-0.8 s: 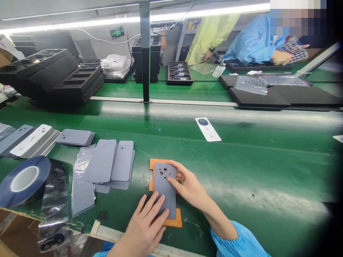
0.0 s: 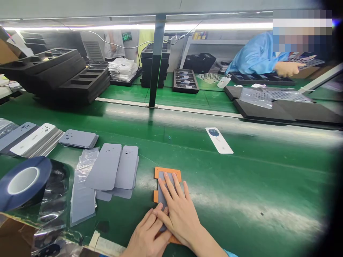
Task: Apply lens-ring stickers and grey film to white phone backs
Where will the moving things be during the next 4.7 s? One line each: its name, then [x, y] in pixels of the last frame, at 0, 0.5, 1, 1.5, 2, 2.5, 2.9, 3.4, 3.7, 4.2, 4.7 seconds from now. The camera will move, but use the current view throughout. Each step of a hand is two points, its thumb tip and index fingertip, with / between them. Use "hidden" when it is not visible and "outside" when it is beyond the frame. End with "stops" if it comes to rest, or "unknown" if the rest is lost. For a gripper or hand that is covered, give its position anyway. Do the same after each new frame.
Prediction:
round black lens-ring sticker: hidden hidden hidden [117, 189] [172, 128] [167, 130] [151, 148] stops
white phone back with grey inner side: [167, 196] [167, 206] [142, 207] [130, 206] [172, 137] [167, 136] [155, 158] stops
round black lens-ring sticker: hidden hidden hidden hidden hidden hidden hidden hidden [94, 221] [106, 224] [100, 222]
clear strip of lens-ring stickers: [53, 211] [53, 211] [53, 211] [53, 211] [53, 211] [79, 201] [96, 195] [93, 189] [94, 193] [98, 191] [94, 188]
left hand: [165, 233]/[174, 225] [170, 243]/[171, 226] [143, 211]/[145, 190] [135, 204]/[138, 187] unknown
right hand: [153, 208]/[158, 179] [172, 199]/[175, 184] [158, 227]/[152, 200] [152, 205]/[150, 188] [177, 138]/[179, 137] [169, 141]/[169, 140] unknown

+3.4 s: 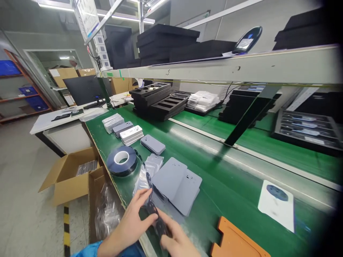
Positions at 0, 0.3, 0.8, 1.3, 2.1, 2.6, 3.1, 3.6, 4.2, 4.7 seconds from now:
round black lens-ring sticker: hidden [153, 213] [161, 226] [158, 220] [168, 220] outside [242, 254] stops
clear strip of lens-ring stickers: [150, 187] [149, 190] [152, 192] [151, 186] [149, 189] [132, 189] stops
left hand: [151, 216]/[153, 189] [147, 198]/[148, 192] [153, 212]/[157, 199] [152, 217]/[156, 212] [167, 215]/[172, 226] outside/[229, 248] [224, 238]/[221, 235] [228, 241]/[221, 237] [226, 242]/[222, 239] [224, 241]/[222, 239]
right hand: [161, 245]/[147, 207] [166, 254]/[153, 208] [164, 253]/[154, 210] [161, 235]/[157, 209] [182, 238]/[179, 221] outside/[249, 254] outside/[245, 251] [254, 253]/[244, 249] [259, 256]/[248, 250] outside/[242, 247]

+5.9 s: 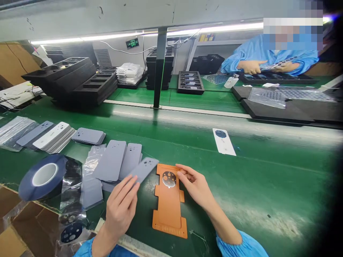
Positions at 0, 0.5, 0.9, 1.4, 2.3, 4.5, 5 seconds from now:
round black lens-ring sticker: [169, 179] hidden hidden hidden hidden [177, 127] [189, 128]
white phone back with grey inner side: [137, 175] [169, 194] [169, 200] [169, 198] [171, 198] [178, 133] [192, 135]
left hand: [132, 192]/[141, 184] [172, 234]/[173, 213] [162, 226]/[173, 213] [161, 226]/[172, 212] [166, 226]/[173, 211] unknown
right hand: [176, 172]/[174, 166] [175, 179]/[172, 164] [177, 182]/[169, 172] [177, 179]/[173, 173] [161, 196]/[161, 177] [175, 136]/[178, 136] [128, 181]/[130, 162]

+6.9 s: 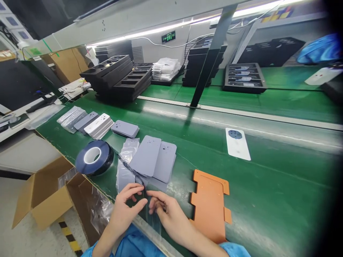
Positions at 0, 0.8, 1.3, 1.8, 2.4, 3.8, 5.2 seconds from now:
round black lens-ring sticker: hidden [147, 191] [145, 191] [169, 201] [213, 191] stops
clear strip of lens-ring stickers: [136, 176] [136, 178] [135, 178] [112, 184] stops
left hand: [143, 196]/[145, 189] [144, 200]/[142, 198] [136, 197]/[141, 198] [158, 199]/[164, 207] [210, 240]/[207, 210] [208, 214]/[204, 192] [205, 216]/[205, 194]
right hand: [155, 207]/[145, 195] [151, 201]/[150, 201] [150, 204]/[148, 202] [184, 198]/[176, 194] [222, 187]/[212, 186] [223, 191]/[210, 185] [223, 191]/[211, 183]

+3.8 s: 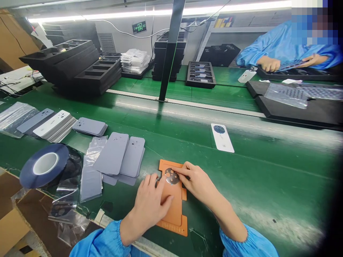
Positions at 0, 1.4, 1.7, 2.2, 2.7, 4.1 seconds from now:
white phone back with grey inner side: [133, 156] [133, 156] [133, 156] [133, 157] [140, 169] [176, 197]
left hand: [168, 196]/[166, 177] [166, 198]/[166, 179] [166, 198]/[166, 180] [139, 181]/[138, 165] [129, 183]/[140, 175] [165, 222]/[171, 209]

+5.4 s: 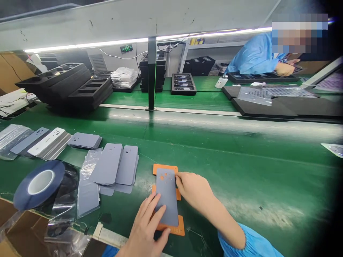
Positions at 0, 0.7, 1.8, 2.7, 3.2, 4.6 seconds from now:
round black lens-ring sticker: hidden [151, 177] [179, 125] [187, 127] stops
white phone back with grey inner side: [167, 197] [149, 195] [178, 132] [188, 134] stops
round black lens-ring sticker: hidden hidden hidden [69, 217] [81, 213] [163, 177]
clear strip of lens-ring stickers: [63, 206] [63, 206] hidden [69, 202] [71, 205] [69, 190]
left hand: [160, 224]/[165, 207] [146, 204]/[139, 185] unknown
right hand: [180, 177]/[179, 185] [168, 189]/[160, 189] [171, 131]/[172, 131] [63, 228]/[73, 221] [88, 218]/[94, 211] [168, 174]/[164, 171]

